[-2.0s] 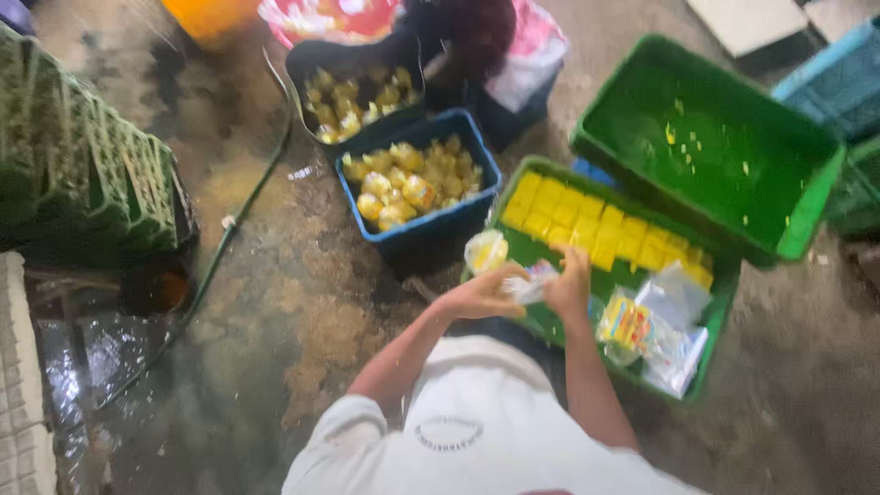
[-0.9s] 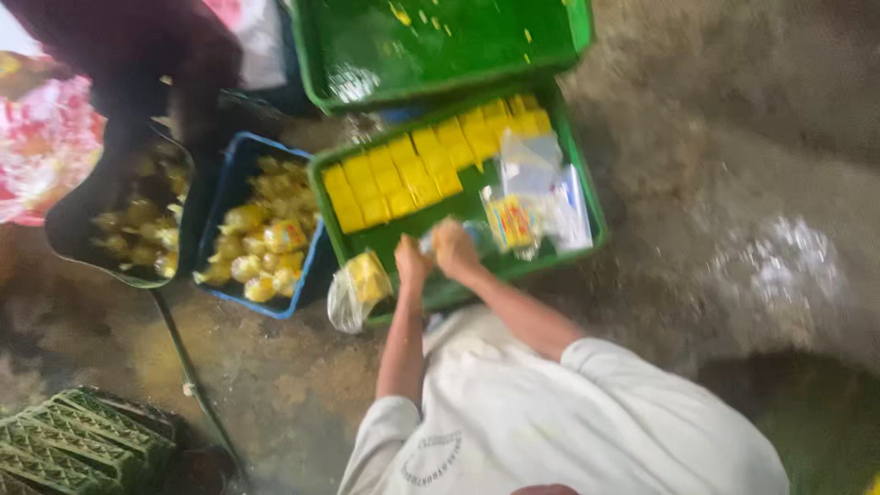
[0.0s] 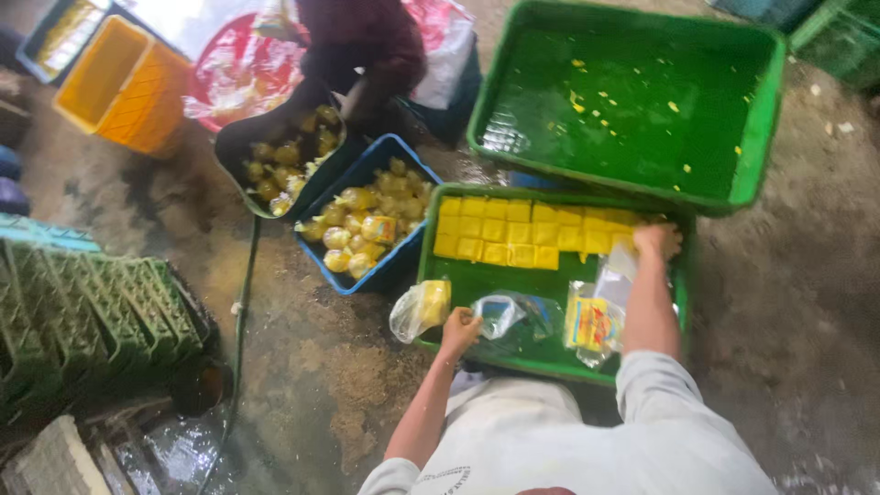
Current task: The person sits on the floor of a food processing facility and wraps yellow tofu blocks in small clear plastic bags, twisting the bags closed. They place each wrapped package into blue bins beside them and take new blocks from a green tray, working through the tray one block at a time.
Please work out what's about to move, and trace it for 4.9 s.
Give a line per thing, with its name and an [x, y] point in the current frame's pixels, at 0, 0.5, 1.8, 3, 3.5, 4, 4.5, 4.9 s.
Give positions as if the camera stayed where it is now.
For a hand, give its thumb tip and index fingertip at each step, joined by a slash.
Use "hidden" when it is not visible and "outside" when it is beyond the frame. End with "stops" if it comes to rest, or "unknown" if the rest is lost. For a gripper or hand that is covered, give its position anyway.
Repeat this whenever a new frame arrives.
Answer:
clear plastic bag: [498, 316] [497, 315] [486, 337] [502, 339] [489, 331] [518, 315] [519, 317] [525, 327]
stack of yellow tofu blocks: hidden [639, 228] [633, 237] [543, 311] [488, 326] hidden hidden hidden
stack of yellow tofu blocks: hidden hidden hidden [540, 332] [536, 319] [538, 313] [511, 319] [530, 329]
left hand: [485, 315]/[474, 307] [480, 318]/[473, 310] [474, 337]/[470, 337] [496, 335]/[488, 333] [493, 332]/[490, 326] [508, 317]/[492, 296] [513, 302]/[508, 295] [523, 331]/[521, 318]
right hand: [645, 217]/[682, 222] [639, 202]/[663, 204] [614, 218]/[637, 217] [519, 322]/[524, 299] [471, 336]/[478, 310] [542, 320]/[537, 291] [505, 315]/[514, 300] [522, 332]/[526, 322]

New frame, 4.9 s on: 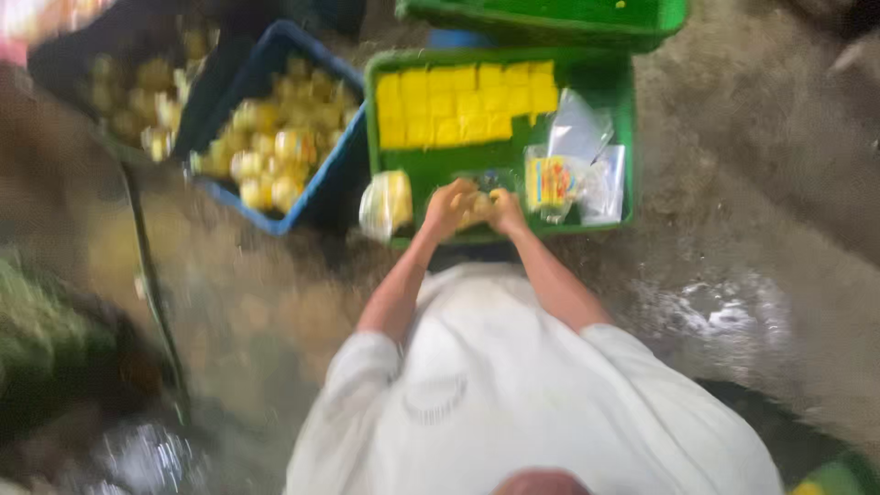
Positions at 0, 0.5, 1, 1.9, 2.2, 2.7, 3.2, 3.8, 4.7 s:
clear plastic bag: [476, 209] [472, 240] [452, 239] [576, 133] [592, 154] [590, 170] stops
clear plastic bag: hidden hidden hidden [476, 193] [476, 193] [469, 193] [474, 203] [470, 236] [446, 175]
stack of yellow tofu blocks: [498, 128] [509, 140] [478, 226] hidden hidden hidden hidden hidden hidden
left hand: [481, 206]/[474, 195] [488, 235]/[484, 220] [451, 229]/[452, 229] [454, 219]/[445, 196] [437, 202]/[427, 184] [440, 170]/[443, 177] [451, 185]/[449, 179] [472, 233]/[469, 220] [422, 173]/[412, 162]
right hand: [477, 210]/[478, 200] [495, 126]/[513, 119] [471, 238]/[470, 223] [597, 133]/[594, 132] [608, 162]/[622, 152] [452, 193]/[456, 176] [473, 223]/[482, 207] [475, 243]/[465, 237] [476, 190]/[484, 195]

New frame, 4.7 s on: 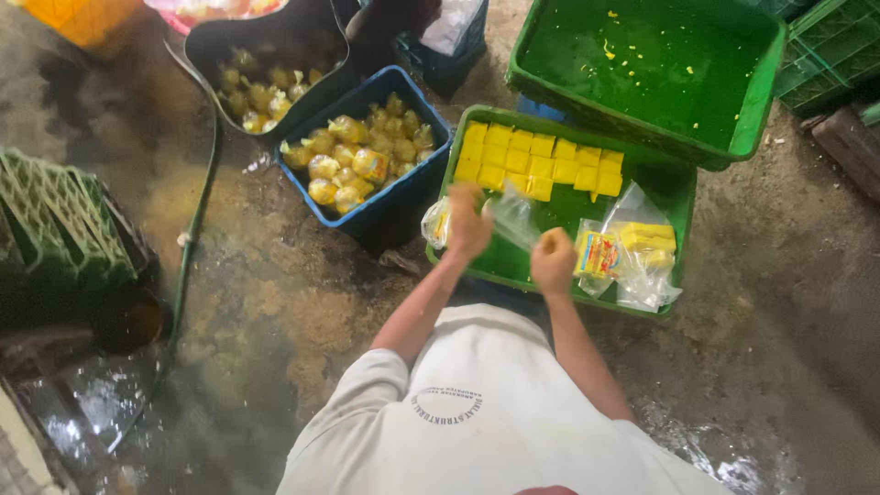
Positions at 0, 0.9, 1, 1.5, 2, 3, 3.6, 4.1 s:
clear plastic bag: [513, 220] [520, 255] [521, 255] [505, 250] [506, 232] [511, 240] [501, 259] [497, 253]
stack of yellow tofu blocks: [609, 183] [609, 183] [609, 183] [609, 183] [596, 171] [583, 185] [557, 230] [504, 251]
stack of yellow tofu blocks: [612, 161] [612, 161] [612, 161] [612, 161] [612, 161] [592, 169] [559, 239] [551, 249]
yellow tofu block: [586, 177] [586, 177] [586, 177] [586, 177] [586, 177] [572, 185] [564, 198] [564, 198]
left hand: [494, 210]/[489, 197] [511, 243]/[512, 215] [505, 247]/[510, 225] [488, 235]/[488, 219] [507, 239]/[481, 221] [497, 260]/[490, 252] [495, 257]/[485, 245] [499, 242]/[490, 250]
right hand: [534, 242]/[540, 249] [527, 265]/[529, 242] [542, 259]/[545, 242] [526, 245]/[530, 230] [582, 155]/[587, 160] [592, 153]/[601, 151] [545, 215]/[579, 213] [496, 245]/[506, 233]

